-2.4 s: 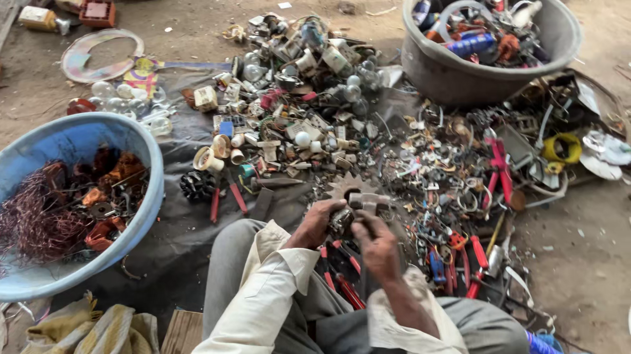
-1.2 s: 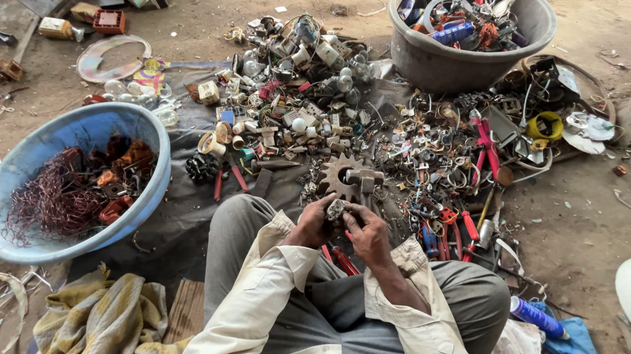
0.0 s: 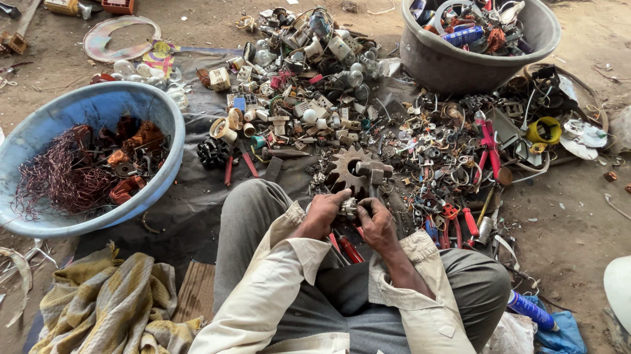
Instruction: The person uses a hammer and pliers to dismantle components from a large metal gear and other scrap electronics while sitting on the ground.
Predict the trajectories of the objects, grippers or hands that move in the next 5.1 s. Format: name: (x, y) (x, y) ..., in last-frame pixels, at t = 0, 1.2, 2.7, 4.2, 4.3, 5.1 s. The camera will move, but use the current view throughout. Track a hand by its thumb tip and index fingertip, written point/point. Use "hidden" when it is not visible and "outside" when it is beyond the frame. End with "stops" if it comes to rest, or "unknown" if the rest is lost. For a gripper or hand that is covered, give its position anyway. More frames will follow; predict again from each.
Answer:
small metal and plastic switch component: (349, 207) (347, 192) (348, 183) (349, 188) (349, 188) (314, 173)
left hand: (348, 190)/(352, 200) (343, 182)/(336, 191) (343, 181)/(341, 185) (344, 196)/(346, 182) (344, 197)/(346, 182) (312, 162)/(316, 160)
right hand: (359, 207)/(357, 206) (356, 196)/(357, 193) (356, 193)/(363, 177) (351, 197)/(354, 184) (351, 198)/(354, 185) (374, 201)/(380, 199)

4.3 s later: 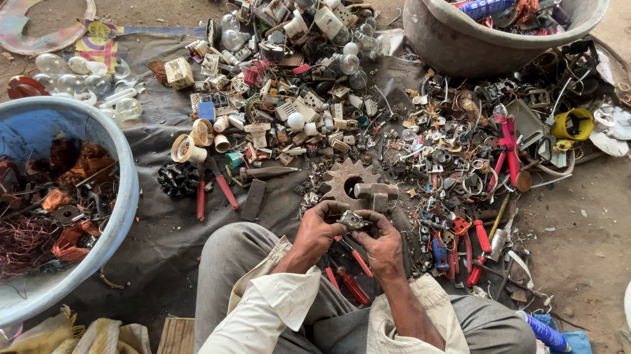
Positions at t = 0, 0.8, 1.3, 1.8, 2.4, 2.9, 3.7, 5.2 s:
small metal and plastic switch component: (351, 219) (308, 199) (307, 203) (297, 198) (299, 200) (303, 199) (295, 208) (308, 197)
pliers with red and black handles: (343, 254) (343, 254) (329, 251) (349, 257) (328, 262) (329, 259) (335, 246) (336, 245)
left hand: (346, 230)/(347, 209) (305, 187)/(310, 180) (294, 183)/(304, 186) (292, 183)/(301, 192) (300, 180)/(306, 191) (308, 183)/(308, 196) (297, 179)/(290, 206) (313, 180)/(307, 196)
right hand: (354, 232)/(357, 215) (380, 227)/(387, 223) (343, 260)/(349, 251) (344, 268)/(344, 259) (341, 295)/(323, 265) (342, 290)/(325, 266) (347, 272)/(341, 254) (336, 273)/(332, 247)

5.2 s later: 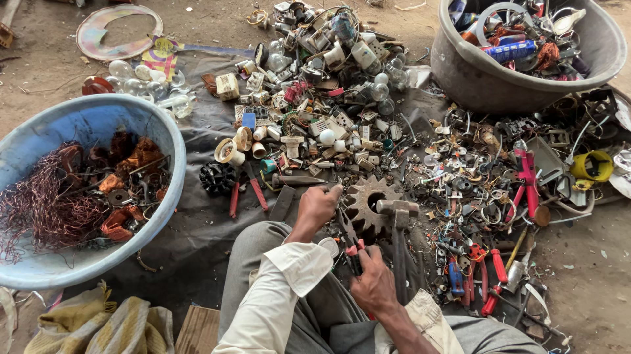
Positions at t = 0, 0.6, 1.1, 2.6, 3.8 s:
small metal and plastic switch component: (333, 203) (331, 206) (368, 225) (328, 206) hidden
pliers with red and black handles: (356, 250) (370, 242) (354, 271) stops
left hand: (340, 187)/(332, 202) (328, 184)/(328, 196) (369, 220)/(367, 211) (333, 196)/(335, 210) (297, 125)/(286, 109)
right hand: (355, 275)/(353, 250) (366, 260)/(366, 240) (366, 244)/(375, 225) (387, 263)/(395, 240) (384, 252)/(408, 242)

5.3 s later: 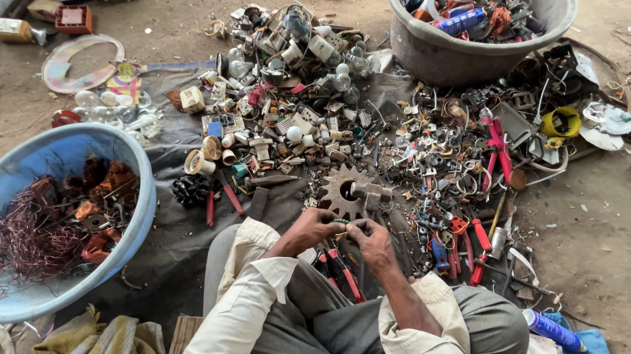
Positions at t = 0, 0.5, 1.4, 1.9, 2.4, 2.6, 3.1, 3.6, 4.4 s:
hammer with dark handle: (372, 206) (372, 206) (372, 206) (372, 206) (372, 206) (372, 206) (372, 206) (368, 215) (355, 209)
small green circuit board: (341, 225) (344, 222) (339, 225) (337, 228) (321, 217) (324, 215) (348, 223) (327, 202) (324, 204)
left hand: (341, 227)/(341, 228) (337, 212)/(338, 218) (335, 218)/(336, 221) (344, 206)/(337, 222) (313, 185)/(320, 204) (320, 195)/(326, 200) (343, 230)/(347, 223) (328, 202)/(328, 202) (326, 203)/(324, 205)
right hand: (350, 228)/(348, 228) (356, 223)/(350, 224) (346, 229)/(343, 224) (344, 229)/(339, 234) (351, 237)/(346, 236) (347, 240)/(347, 232) (353, 221)/(356, 220) (364, 222)/(371, 224) (358, 228)/(370, 207)

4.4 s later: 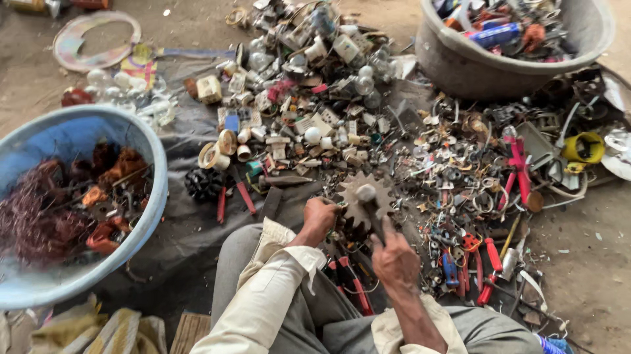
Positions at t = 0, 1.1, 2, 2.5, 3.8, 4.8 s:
small green circuit board: (338, 206) (341, 208) (367, 228) (375, 235) (367, 227) (371, 233)
left hand: (341, 206)/(338, 208) (340, 208)/(338, 208) (365, 227)/(366, 227) (364, 219)/(365, 227) (363, 229)/(374, 222) (362, 231)/(364, 233)
right hand: (374, 235)/(388, 215) (379, 235)/(392, 215) (370, 230)/(368, 227) (390, 226)/(384, 225) (374, 228)/(370, 228) (388, 222)/(373, 225)

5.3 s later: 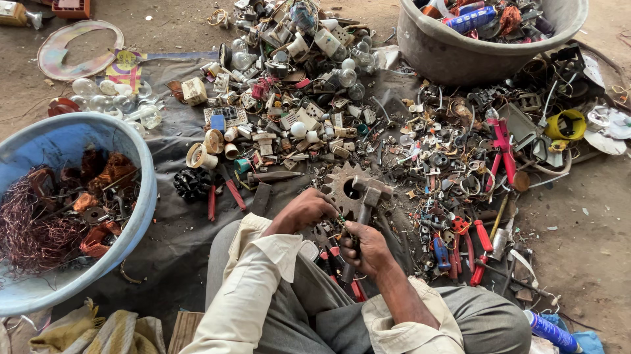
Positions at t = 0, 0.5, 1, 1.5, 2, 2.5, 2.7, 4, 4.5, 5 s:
small green circuit board: (345, 232) (350, 234) (344, 227) (343, 232) (358, 242) (344, 230) (345, 228) (360, 240) (369, 221) (351, 229)
thin pale wire strand: hidden hidden hidden hidden hidden hidden hidden (293, 221) (283, 212) (283, 212)
left hand: (334, 213)/(337, 212) (338, 215)/(341, 216) (333, 218)/(334, 215) (336, 213)/(335, 208) (326, 209)/(326, 205) (333, 218)/(337, 214) (338, 217)/(342, 215) (272, 170)/(269, 166) (335, 209)/(351, 206) (341, 204)/(359, 201)
right hand: (351, 222)/(349, 234) (363, 217)/(346, 226) (356, 220)/(350, 228) (347, 225)/(346, 240) (361, 225)/(351, 230) (352, 227)/(348, 234) (355, 230)/(348, 235) (362, 219)/(357, 227) (398, 207)/(373, 199) (376, 231)/(349, 213)

